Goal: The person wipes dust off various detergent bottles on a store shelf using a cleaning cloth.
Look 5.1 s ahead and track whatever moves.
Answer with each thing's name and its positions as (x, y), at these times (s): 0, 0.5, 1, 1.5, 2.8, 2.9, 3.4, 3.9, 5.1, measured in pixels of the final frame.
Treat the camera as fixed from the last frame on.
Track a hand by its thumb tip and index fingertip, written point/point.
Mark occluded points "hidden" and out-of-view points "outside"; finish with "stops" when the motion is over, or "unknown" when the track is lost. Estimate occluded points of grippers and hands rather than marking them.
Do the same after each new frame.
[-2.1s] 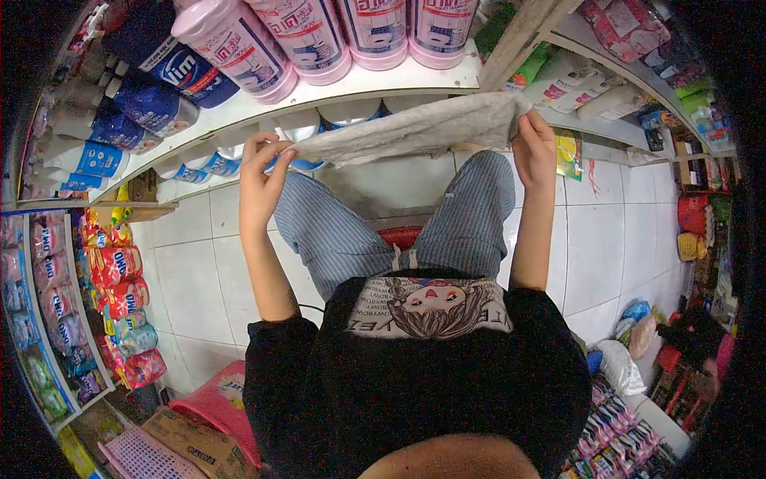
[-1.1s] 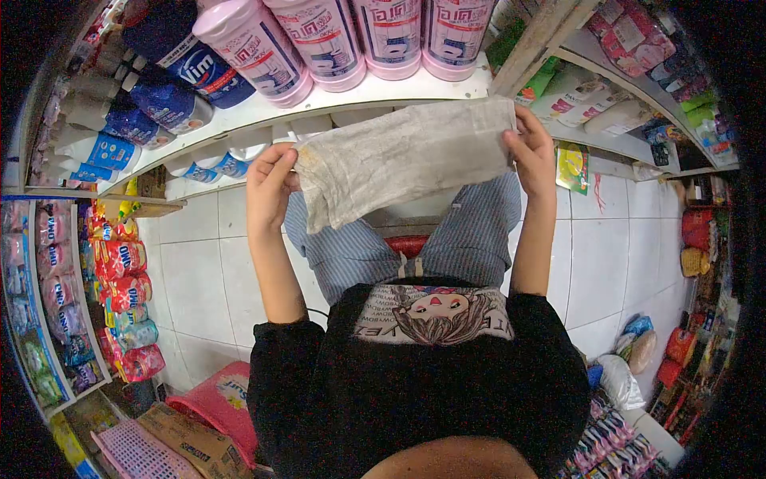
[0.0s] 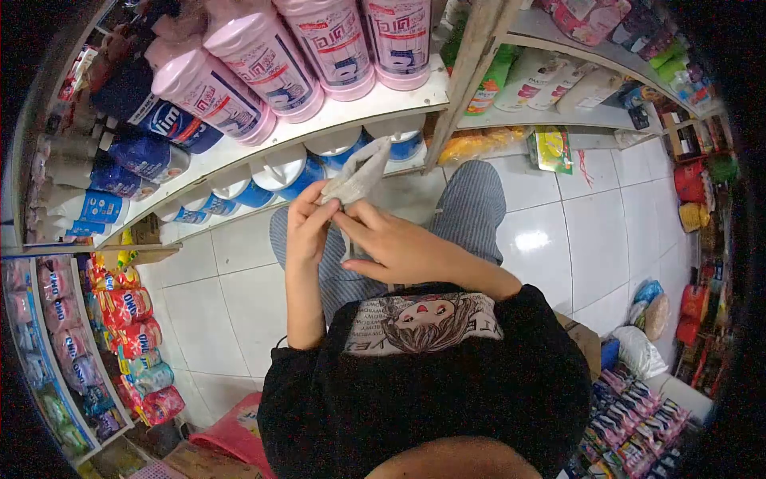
grey-white cleaning cloth: (357, 182) (344, 226) (365, 218) (381, 200) (510, 124) (501, 126) (484, 131) (479, 131) (477, 122)
left hand: (335, 206)/(336, 181) (311, 190)/(332, 179) (325, 188)/(339, 182) (308, 183)/(333, 169) (342, 206)/(360, 203) (348, 205)/(365, 203) (355, 212)/(371, 209) (348, 213)/(365, 209) (347, 212)/(365, 208)
right hand: (349, 269)/(337, 214) (400, 206)/(380, 169) (396, 198)/(375, 198) (412, 192)/(394, 192) (491, 136)/(502, 117) (477, 138)/(489, 119) (460, 142)/(469, 128) (458, 137)/(469, 129) (460, 135)/(462, 118)

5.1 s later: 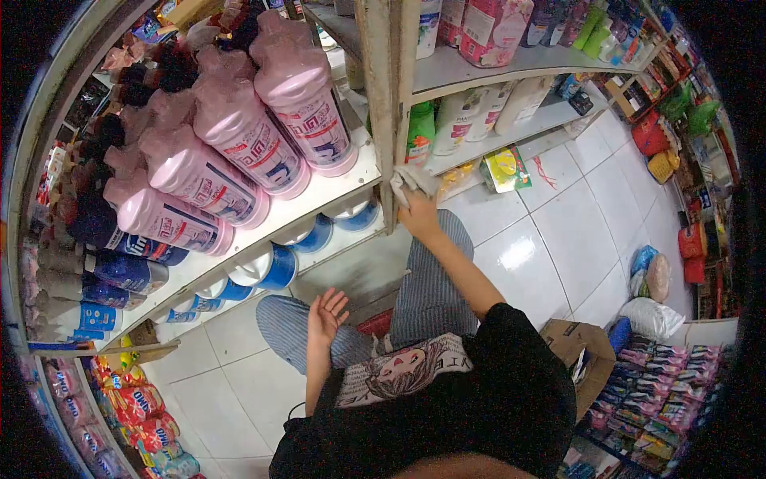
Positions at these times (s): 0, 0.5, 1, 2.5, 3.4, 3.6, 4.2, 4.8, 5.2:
grey-white cleaning cloth: (414, 182) (426, 150) outside outside outside outside outside (175, 61) (142, 146)
right hand: (401, 201)/(399, 184) (449, 136)/(444, 127) unknown

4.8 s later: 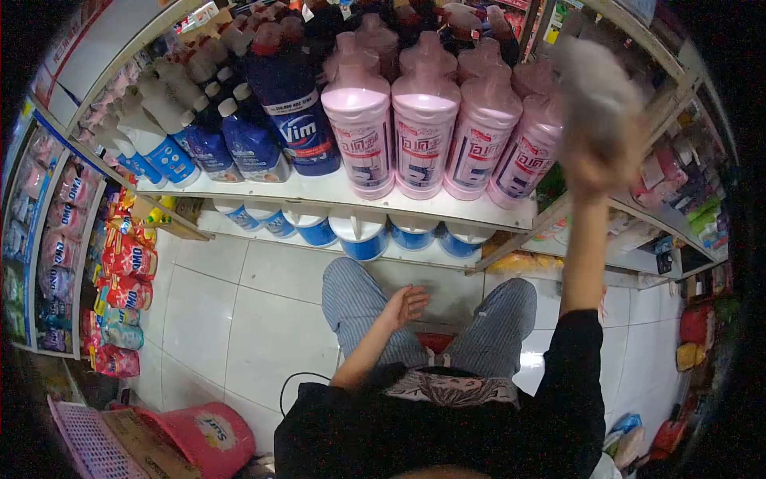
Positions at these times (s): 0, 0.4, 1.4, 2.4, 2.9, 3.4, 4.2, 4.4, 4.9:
grey-white cleaning cloth: (595, 90) (425, 64) (410, 73) (400, 66) (398, 64) stops
right hand: (584, 104)/(599, 83) (384, 86)/(395, 80) (387, 41)/(391, 43) (389, 49)/(393, 39) (390, 50)/(391, 41) (389, 49)/(390, 43) (389, 48)/(393, 43) stops

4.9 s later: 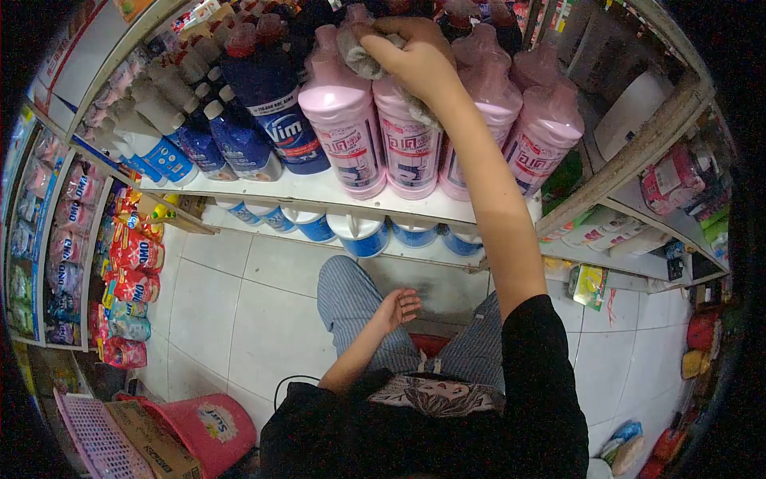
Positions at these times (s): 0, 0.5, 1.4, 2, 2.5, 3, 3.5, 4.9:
grey-white cleaning cloth: (366, 55) (383, 65) (513, 218) (510, 227) (479, 220) (478, 227) (496, 218) (511, 221)
left hand: (403, 289)/(414, 292) (403, 289)/(415, 293) (402, 246)/(406, 236) (419, 218)/(420, 205) stops
right hand: (360, 42)/(371, 31) (379, 80)/(387, 64) (498, 233)/(497, 217) (492, 231)/(493, 220) (470, 233)/(470, 220) (450, 216)/(451, 208) (488, 223)/(489, 216) (509, 224)/(511, 218)

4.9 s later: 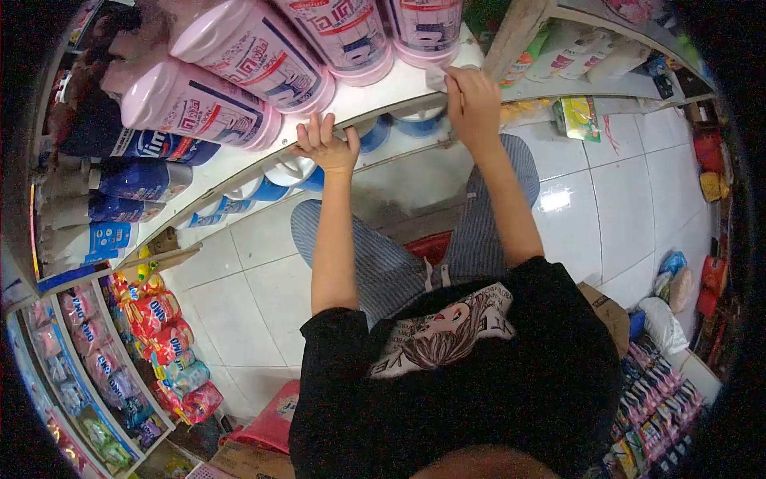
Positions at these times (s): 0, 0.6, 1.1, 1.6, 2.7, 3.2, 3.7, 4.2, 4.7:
grey-white cleaning cloth: (443, 79) (428, 82) (412, 155) (417, 145) (428, 234) (384, 161) (419, 129) (384, 139) (385, 167)
white jug with blue label: (419, 120) (419, 120) (419, 120) (403, 112) (406, 149) stops
left hand: (348, 128)/(330, 115) (347, 127)/(331, 116) (348, 130)/(330, 116) (353, 144)/(327, 120) (367, 183)/(380, 168) (364, 185)/(373, 171) (362, 190)/(364, 176) stops
right hand: (442, 84)/(441, 75) (424, 91)/(421, 82) (407, 157)/(404, 147) (406, 119)/(414, 108) (403, 217)/(399, 196) (377, 171)/(380, 158) (411, 131)/(413, 124) (384, 148)/(382, 145) (380, 170)/(381, 165)

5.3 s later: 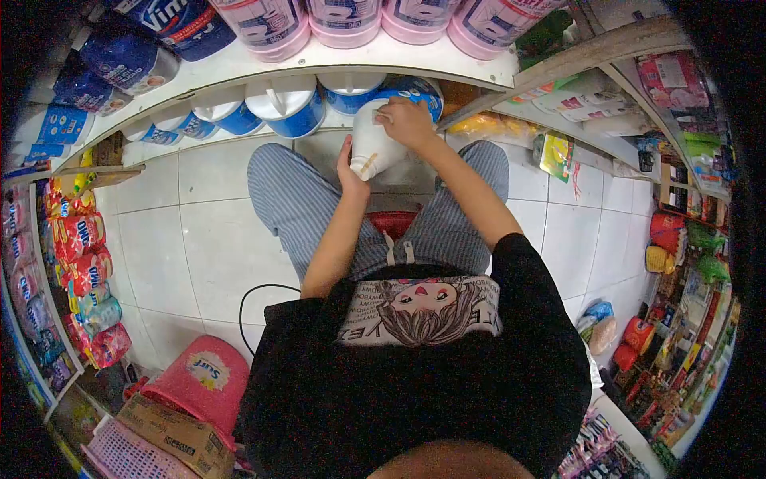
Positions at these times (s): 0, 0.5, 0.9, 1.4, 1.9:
grey-white cleaning cloth: (388, 115) (379, 138) (407, 120) (382, 140) (375, 128)
right hand: (380, 127)/(380, 123) (378, 138)/(375, 133) (401, 130)/(405, 117) (375, 164)/(378, 137) (370, 141)/(370, 123)

